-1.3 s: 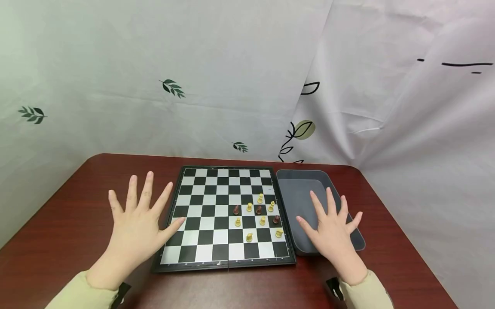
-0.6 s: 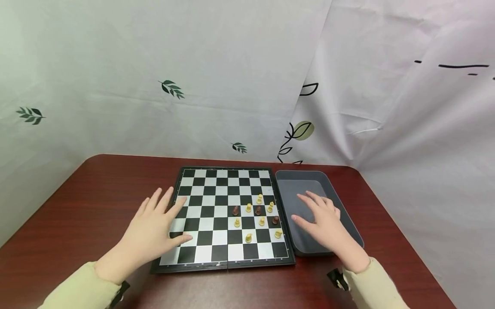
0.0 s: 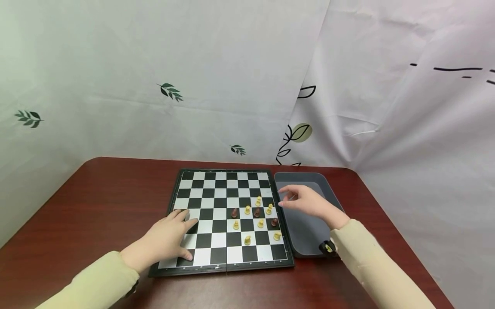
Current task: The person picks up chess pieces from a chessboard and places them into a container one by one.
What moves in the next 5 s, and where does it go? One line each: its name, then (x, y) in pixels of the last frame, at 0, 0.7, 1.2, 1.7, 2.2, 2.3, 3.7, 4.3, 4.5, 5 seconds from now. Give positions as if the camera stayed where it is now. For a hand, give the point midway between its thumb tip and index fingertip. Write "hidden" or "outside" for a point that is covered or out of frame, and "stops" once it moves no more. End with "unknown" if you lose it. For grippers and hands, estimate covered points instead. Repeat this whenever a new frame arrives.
cream chess pawn: (270, 209) (270, 209) (270, 210) (270, 209) (270, 210) (269, 208) (290, 196) stops
right hand: (277, 200) (269, 208) (267, 211) (266, 211) (267, 211) (266, 209) (288, 196) stops

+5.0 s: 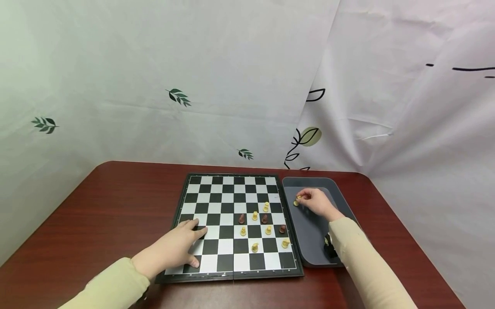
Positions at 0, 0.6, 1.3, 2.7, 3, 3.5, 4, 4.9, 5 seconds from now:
dark brown chess pawn: (282, 229) (282, 229) (282, 229) (282, 229) (282, 229) (282, 229) (282, 228) (284, 222) (287, 219)
right hand: (295, 201) (295, 200) (296, 196) (280, 229) (279, 230) (280, 233) (279, 233) (283, 223) (284, 221)

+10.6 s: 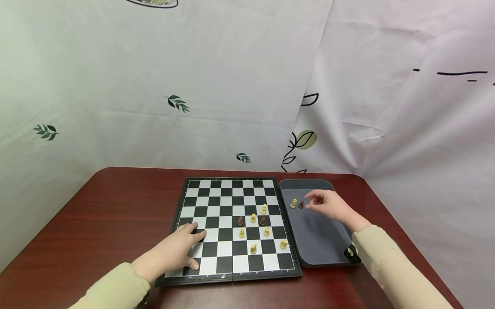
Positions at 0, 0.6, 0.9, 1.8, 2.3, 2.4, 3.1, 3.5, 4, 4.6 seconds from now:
stout cream chess piece: (284, 245) (284, 245) (284, 245) (284, 245) (284, 245) (284, 245) (284, 244) (284, 245) (284, 245) (283, 235)
right hand: (304, 205) (293, 222) (287, 230) (281, 244) (282, 247) (281, 247) (281, 250) (281, 250) (282, 251) (282, 240)

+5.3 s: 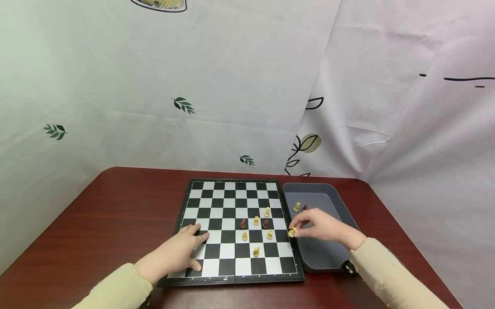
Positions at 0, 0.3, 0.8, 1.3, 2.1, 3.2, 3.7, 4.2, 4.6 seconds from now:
stout cream chess piece: (292, 233) (298, 225) (306, 218) (314, 209) (315, 204) (312, 208) stops
right hand: (291, 236) (296, 230) (305, 221) (312, 211) (313, 207) (311, 210) (310, 210) (314, 210) (314, 207)

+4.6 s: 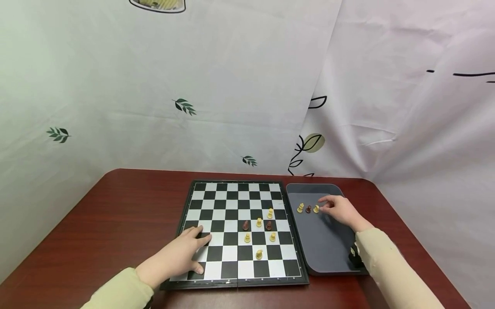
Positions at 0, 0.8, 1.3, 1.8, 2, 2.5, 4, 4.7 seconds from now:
right hand: (318, 209) (311, 206) (306, 205) (296, 204) (291, 204) (276, 205) (266, 216) (266, 217)

